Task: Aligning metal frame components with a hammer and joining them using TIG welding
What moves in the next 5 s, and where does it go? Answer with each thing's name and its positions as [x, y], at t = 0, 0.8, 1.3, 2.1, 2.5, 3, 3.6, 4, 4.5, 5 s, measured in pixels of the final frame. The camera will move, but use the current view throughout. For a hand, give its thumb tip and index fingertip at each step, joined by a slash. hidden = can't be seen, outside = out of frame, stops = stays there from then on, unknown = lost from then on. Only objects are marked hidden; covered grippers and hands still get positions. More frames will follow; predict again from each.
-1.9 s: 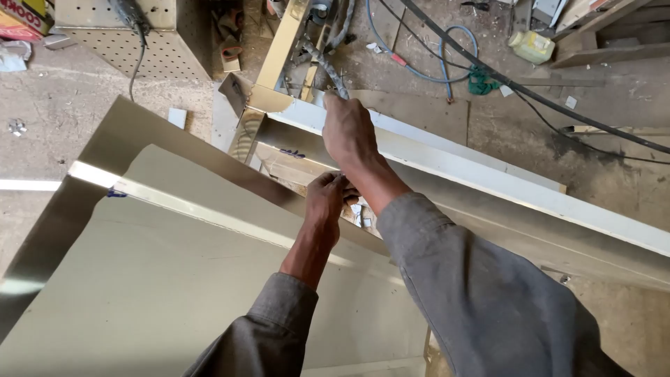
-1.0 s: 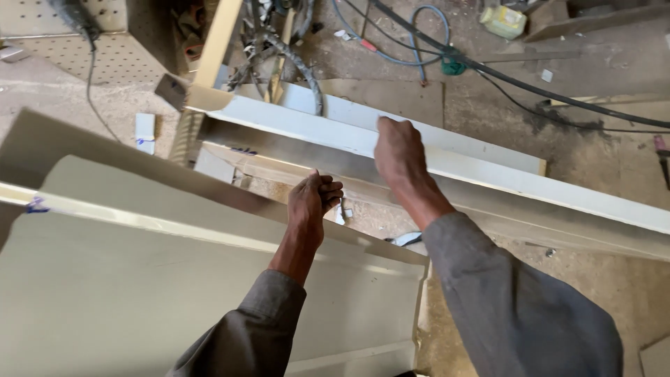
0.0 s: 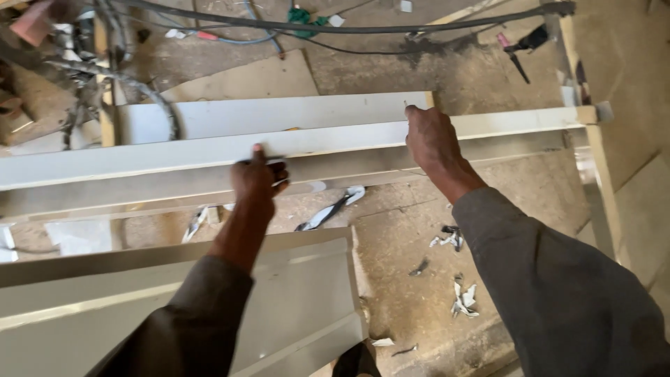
white and black protective film strip: [283, 143] [283, 143] [283, 143] [283, 143] [283, 143] [283, 143] [283, 143] [283, 143] [283, 143] [442, 121]
left hand: [257, 145]/[270, 160] [231, 160]/[236, 160] unknown
right hand: [418, 129]/[411, 123] [586, 117]/[568, 113] [608, 154]/[612, 131] [627, 202]/[624, 192] [628, 198]/[625, 190] [626, 199]/[625, 191] [627, 198]/[628, 191] [628, 199]/[627, 193] stops

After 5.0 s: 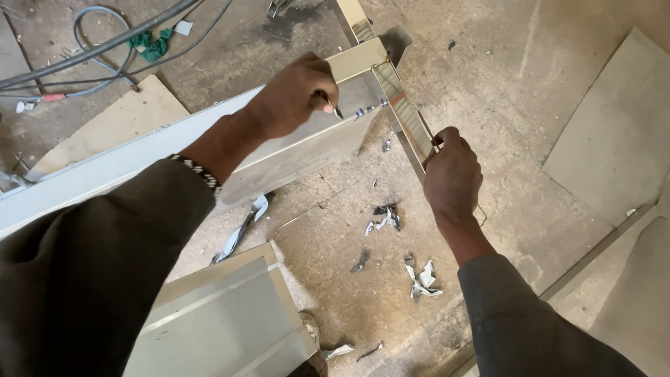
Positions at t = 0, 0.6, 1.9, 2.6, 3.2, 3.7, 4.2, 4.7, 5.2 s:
white and black protective film strip: [319, 96] [267, 102] [205, 107] outside outside outside outside outside [54, 281]
thin welding filler rod: [427, 128] [424, 128] [424, 122] hidden hidden hidden hidden outside outside
left hand: [332, 100]/[332, 106] [248, 119]/[244, 122] [116, 96]/[124, 111] outside unknown
right hand: [443, 155]/[439, 146] [435, 151]/[433, 145] [433, 149]/[431, 138] [53, 229]/[59, 169] outside unknown

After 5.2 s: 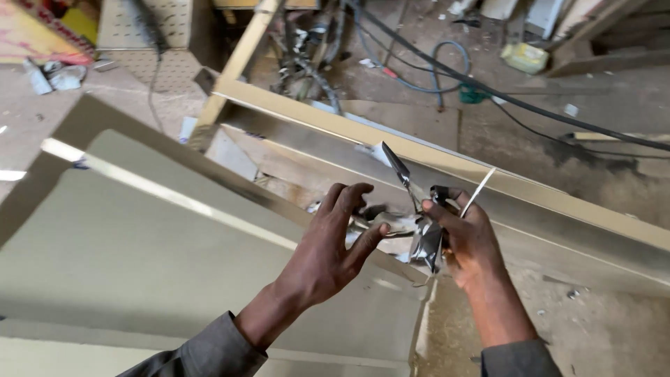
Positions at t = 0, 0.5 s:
white and black protective film strip: [417, 222] [562, 306]
thin welding filler rod: [471, 201] [646, 312]
left hand: [387, 230]/[375, 192] [545, 292]/[548, 288]
right hand: [426, 204]/[434, 194] [583, 299]/[576, 275]

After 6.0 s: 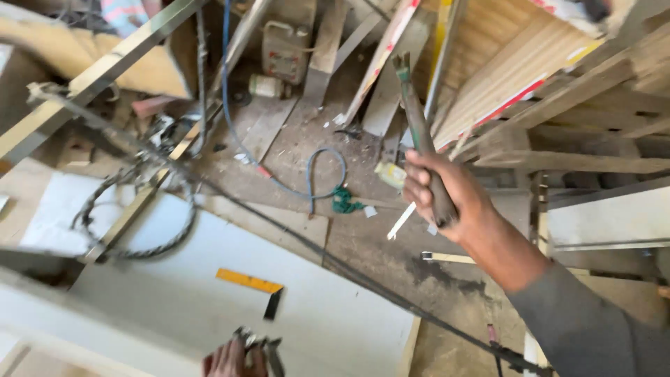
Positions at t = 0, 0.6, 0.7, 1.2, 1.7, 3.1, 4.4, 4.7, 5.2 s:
white and black protective film strip: [260, 349] [238, 290] [242, 303] outside stops
claw hammer: [424, 141] outside outside outside outside outside outside outside outside
thin welding filler rod: [403, 220] outside outside hidden hidden hidden hidden hidden hidden
left hand: [250, 339]/[247, 337] outside outside outside outside outside outside [139, 367]/[123, 344] [131, 354]/[123, 346]
right hand: [409, 155]/[422, 167] outside outside outside outside outside outside outside outside

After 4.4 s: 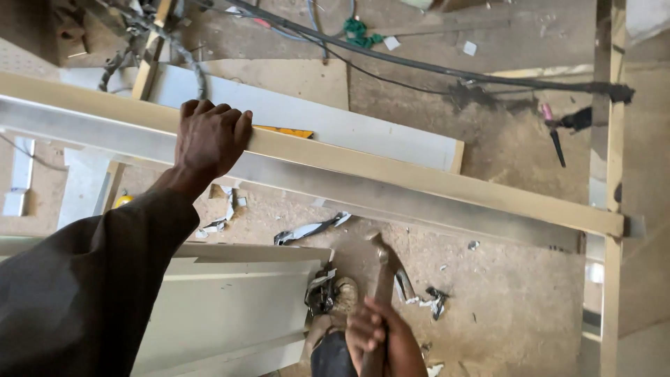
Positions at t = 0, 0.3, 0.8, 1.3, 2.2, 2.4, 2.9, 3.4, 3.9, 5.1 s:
claw hammer: [379, 293] [298, 303] [203, 316] [245, 321] [53, 238] outside outside outside outside hidden
large folded sheet-metal panel: [220, 309] [220, 309] [220, 309] [220, 309] [220, 309] [220, 309] [220, 309] [220, 309] [220, 309] outside
left hand: [245, 114]/[233, 139] [162, 108]/[145, 104] [151, 102]/[148, 112] [151, 99]/[150, 107] [201, 153]/[147, 127] [188, 164]/[133, 134] [174, 185]/[167, 151] [155, 187]/[152, 168] [26, 228]/[34, 214] unknown
right hand: [369, 301]/[371, 297] [305, 355]/[312, 297] [239, 355]/[205, 312] [273, 355]/[254, 316] [94, 285]/[61, 225] outside outside outside outside unknown

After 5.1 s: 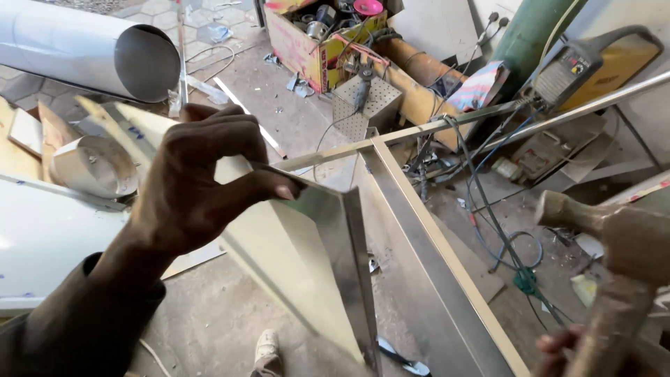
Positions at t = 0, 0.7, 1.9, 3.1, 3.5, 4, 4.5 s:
claw hammer: [620, 283] outside hidden outside outside outside outside
large folded sheet-metal panel: [277, 236] [308, 241] [313, 274] [328, 270] [327, 276] [322, 257] [297, 231]
left hand: [305, 188]/[254, 187] [471, 332]/[407, 303] outside outside outside outside outside/[436, 373]
right hand: [585, 338]/[544, 348] outside unknown

